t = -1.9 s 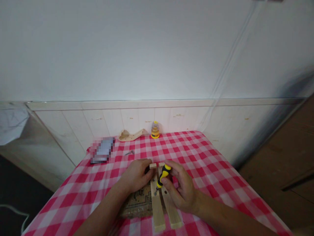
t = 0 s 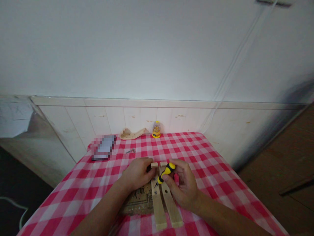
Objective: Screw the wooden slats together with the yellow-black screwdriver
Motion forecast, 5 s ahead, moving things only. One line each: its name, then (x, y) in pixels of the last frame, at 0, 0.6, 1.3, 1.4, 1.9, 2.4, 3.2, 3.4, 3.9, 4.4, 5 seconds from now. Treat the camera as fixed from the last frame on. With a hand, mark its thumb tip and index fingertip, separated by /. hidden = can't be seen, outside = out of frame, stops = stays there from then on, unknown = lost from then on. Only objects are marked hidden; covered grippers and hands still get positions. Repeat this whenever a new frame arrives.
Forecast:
yellow-black screwdriver: (166, 172) (164, 165) (164, 165) (164, 165) (165, 166) (164, 166) (163, 166) (164, 166) (164, 167) (164, 175) (165, 174)
right hand: (165, 175)/(169, 161) (165, 167)/(165, 155) (164, 167)/(166, 156) (164, 166)/(167, 156) (164, 167)/(167, 157) (165, 167)/(167, 156) (162, 167)/(164, 157) (162, 167)/(165, 158) (163, 168)/(166, 159) (164, 176)/(166, 162) (162, 174)/(166, 164)

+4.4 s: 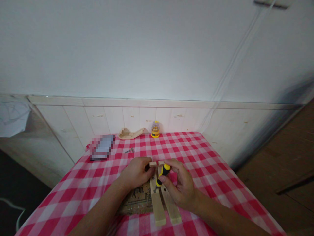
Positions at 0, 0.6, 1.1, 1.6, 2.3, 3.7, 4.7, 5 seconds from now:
yellow-black screwdriver: (163, 174) (163, 173) (162, 176) (162, 176) (165, 164) (161, 165) stops
right hand: (162, 175)/(165, 162) (161, 174)/(165, 163) (165, 178)/(163, 165) (162, 178)/(164, 166) (164, 165)/(169, 156) (161, 166)/(164, 157) (159, 170)/(160, 158) (162, 170)/(160, 158)

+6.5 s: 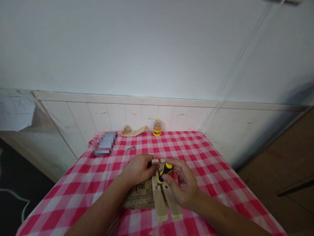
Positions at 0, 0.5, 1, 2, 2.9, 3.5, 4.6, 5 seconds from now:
yellow-black screwdriver: (165, 172) (165, 172) (165, 172) (164, 174) (166, 162) stops
right hand: (165, 175)/(165, 162) (165, 174)/(165, 161) (167, 174)/(165, 160) (161, 176)/(166, 165) (163, 164)/(170, 155) (164, 165)/(163, 153) (161, 165)/(166, 155) (161, 164)/(167, 156)

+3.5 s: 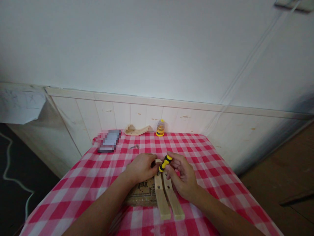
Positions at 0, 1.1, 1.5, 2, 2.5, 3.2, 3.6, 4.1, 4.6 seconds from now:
yellow-black screwdriver: (165, 163) (167, 163) (167, 163) (170, 170) (166, 174) stops
right hand: (168, 165)/(167, 154) (165, 165)/(170, 156) (165, 165)/(171, 156) (169, 170)/(171, 158) (167, 176)/(165, 160) (164, 176)/(167, 163) (162, 178)/(165, 163) (168, 176)/(165, 162) (165, 178)/(167, 164)

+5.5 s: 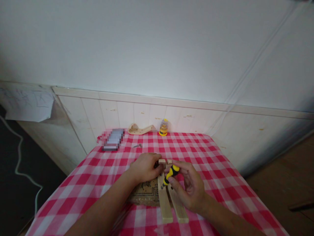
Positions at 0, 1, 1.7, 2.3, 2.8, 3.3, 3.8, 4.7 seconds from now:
yellow-black screwdriver: (171, 174) (174, 162) (171, 164) (171, 165) (171, 164) (173, 165) (172, 172) (172, 175)
right hand: (171, 177)/(172, 163) (171, 163)/(178, 153) (168, 166)/(170, 153) (170, 166)/(173, 155) (171, 165)/(173, 155) (172, 166)/(176, 156) (172, 174)/(174, 161) (170, 177)/(174, 166)

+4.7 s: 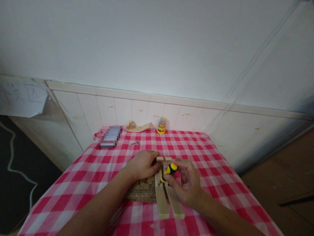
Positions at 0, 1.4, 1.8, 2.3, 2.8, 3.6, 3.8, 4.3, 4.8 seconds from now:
right hand: (167, 174)/(172, 163) (170, 173)/(169, 159) (169, 173)/(170, 160) (168, 173)/(172, 161) (170, 175)/(172, 162) (166, 175)/(173, 162) (167, 174)/(174, 162) (167, 175)/(169, 162) (170, 169)/(176, 159)

